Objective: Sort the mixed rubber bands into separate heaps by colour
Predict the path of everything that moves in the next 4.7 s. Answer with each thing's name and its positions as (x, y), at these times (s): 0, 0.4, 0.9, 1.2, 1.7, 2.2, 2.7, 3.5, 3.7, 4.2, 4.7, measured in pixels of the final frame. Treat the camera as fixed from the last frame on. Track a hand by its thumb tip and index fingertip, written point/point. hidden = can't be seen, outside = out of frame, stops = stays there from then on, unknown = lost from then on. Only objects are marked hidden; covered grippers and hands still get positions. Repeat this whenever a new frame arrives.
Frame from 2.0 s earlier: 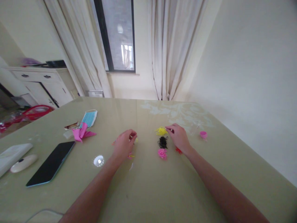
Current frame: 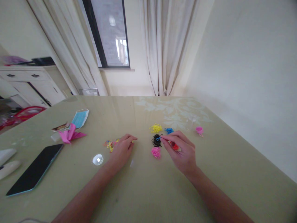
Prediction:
blue rubber band: (158, 138) (160, 137) (161, 136) (171, 129) (171, 129) hidden hidden hidden hidden hidden hidden
yellow rubber band: (135, 141) hidden hidden hidden hidden (141, 140) (148, 147) (164, 134) (163, 129) (156, 125) hidden
left hand: (131, 143)/(137, 141) (132, 142)/(137, 143) (132, 142)/(138, 141) (133, 141)/(138, 142) (137, 139)/(138, 139) (141, 140)/(140, 136) (147, 147)/(146, 141) (119, 141)/(121, 143) (120, 140)/(122, 143) (125, 135)/(128, 137) (128, 140)/(130, 141)
right hand: (164, 139)/(160, 138) (165, 138)/(161, 137) (166, 138)/(162, 137) (175, 130)/(172, 131) (173, 127)/(171, 128) (174, 127)/(172, 127) (149, 147)/(147, 148) (168, 135)/(166, 135) (166, 127)/(166, 128) (158, 122)/(156, 124) (166, 133)/(162, 132)

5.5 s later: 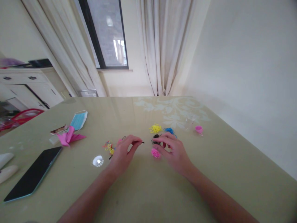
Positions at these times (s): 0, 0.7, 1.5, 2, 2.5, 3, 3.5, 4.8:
black rubber band: (142, 142) (157, 147) (156, 136) hidden hidden hidden hidden hidden
black rubber band: hidden hidden hidden (146, 147) (147, 151) (160, 141) (163, 142) hidden
left hand: (139, 142)/(141, 143) (132, 142)/(134, 138) (133, 136)/(134, 136) (145, 148)/(144, 146) (146, 151)/(144, 150) (126, 133)/(130, 132) (121, 141)/(123, 145) (135, 136)/(133, 137)
right hand: (155, 144)/(152, 141) (161, 147)/(158, 147) (158, 137)/(156, 137) (149, 151)/(148, 144) (148, 154)/(147, 153) (164, 141)/(162, 140) (166, 143)/(165, 143) (153, 145)/(151, 142)

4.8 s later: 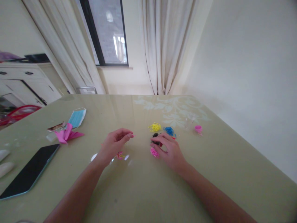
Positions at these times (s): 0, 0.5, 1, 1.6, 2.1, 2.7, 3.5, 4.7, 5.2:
pink rubber band: (132, 134) (147, 148) (155, 149) (155, 148) hidden hidden hidden hidden hidden
yellow rubber band: hidden hidden hidden (125, 139) (145, 145) (155, 149) (154, 125) hidden hidden
left hand: (134, 135)/(132, 135) (146, 147)/(145, 149) (124, 139)/(124, 137) (124, 135)/(125, 136) (145, 146)/(145, 143) (135, 139)/(136, 140) (128, 134)/(130, 135) (145, 150)/(148, 151) (146, 149)/(148, 149)
right hand: (152, 143)/(150, 141) (148, 149)/(147, 148) (157, 148)/(154, 148) (156, 149)/(154, 149) (151, 149)/(149, 142) (157, 149)/(155, 150) (156, 125)/(155, 127) (151, 153)/(149, 151) (152, 150)/(150, 149)

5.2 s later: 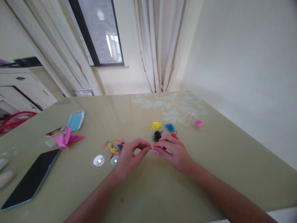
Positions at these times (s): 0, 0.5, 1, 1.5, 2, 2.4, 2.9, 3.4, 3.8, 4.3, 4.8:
yellow rubber band: (152, 147) (155, 146) (157, 137) (152, 125) hidden hidden hidden hidden hidden hidden hidden
pink rubber band: hidden hidden hidden hidden (148, 142) (152, 148) (160, 142) (157, 144) (156, 149) hidden hidden
left hand: (149, 147)/(150, 147) (136, 141)/(138, 140) (124, 139)/(128, 141) (133, 138)/(138, 137) (147, 144)/(148, 144) (150, 149)/(151, 150) (126, 139)/(125, 137) (125, 138)/(126, 140) (122, 137)/(128, 137) (129, 134)/(131, 134) (143, 142)/(141, 137)
right hand: (155, 147)/(152, 147) (158, 144)/(156, 148) (161, 137)/(159, 139) (154, 123)/(153, 127) (156, 143)/(153, 140) (152, 147)/(151, 149) (162, 141)/(161, 141) (158, 144)/(157, 145) (156, 154)/(155, 153) (161, 156)/(160, 158) (158, 154)/(157, 155)

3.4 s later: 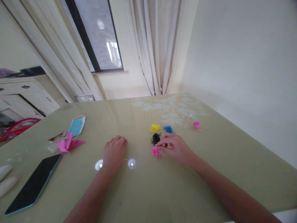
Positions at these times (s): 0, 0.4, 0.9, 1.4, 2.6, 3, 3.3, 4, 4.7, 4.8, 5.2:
pink rubber band: hidden hidden hidden (140, 145) (154, 151) (154, 152) (153, 152) hidden hidden hidden hidden
left hand: (124, 142)/(125, 144) (122, 140)/(128, 140) (128, 138)/(131, 137) (142, 145)/(140, 140) (123, 139)/(123, 137) (123, 141)/(126, 141) (124, 140)/(127, 140) (125, 140)/(127, 140) (124, 140)/(128, 138) (124, 140)/(128, 138) (125, 141)/(131, 138)
right hand: (156, 146)/(156, 148) (155, 156)/(154, 156) (161, 159)/(159, 161) (157, 156)/(157, 158) (155, 153)/(155, 155) (154, 155)/(155, 154) (155, 153)/(152, 153) (154, 156)/(156, 160) (157, 158)/(157, 160) stops

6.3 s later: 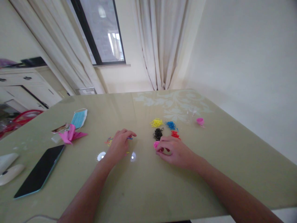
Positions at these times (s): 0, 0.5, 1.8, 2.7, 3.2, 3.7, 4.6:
blue rubber band: (130, 139) (133, 139) (148, 149) (171, 122) (171, 123) hidden hidden
pink rubber band: hidden hidden hidden (144, 146) (146, 143) (149, 141) (152, 142)
left hand: (125, 139)/(136, 137) (129, 137)/(138, 137) (146, 140)/(149, 141) (145, 141)/(150, 141) (148, 141)/(148, 140) (150, 142)/(148, 140) (150, 144)/(150, 141)
right hand: (158, 152)/(158, 154) (156, 150)/(156, 151) (151, 149)/(150, 150) (173, 122)/(172, 122) (172, 121)/(171, 122) (162, 131)/(162, 132) (155, 143)/(153, 143)

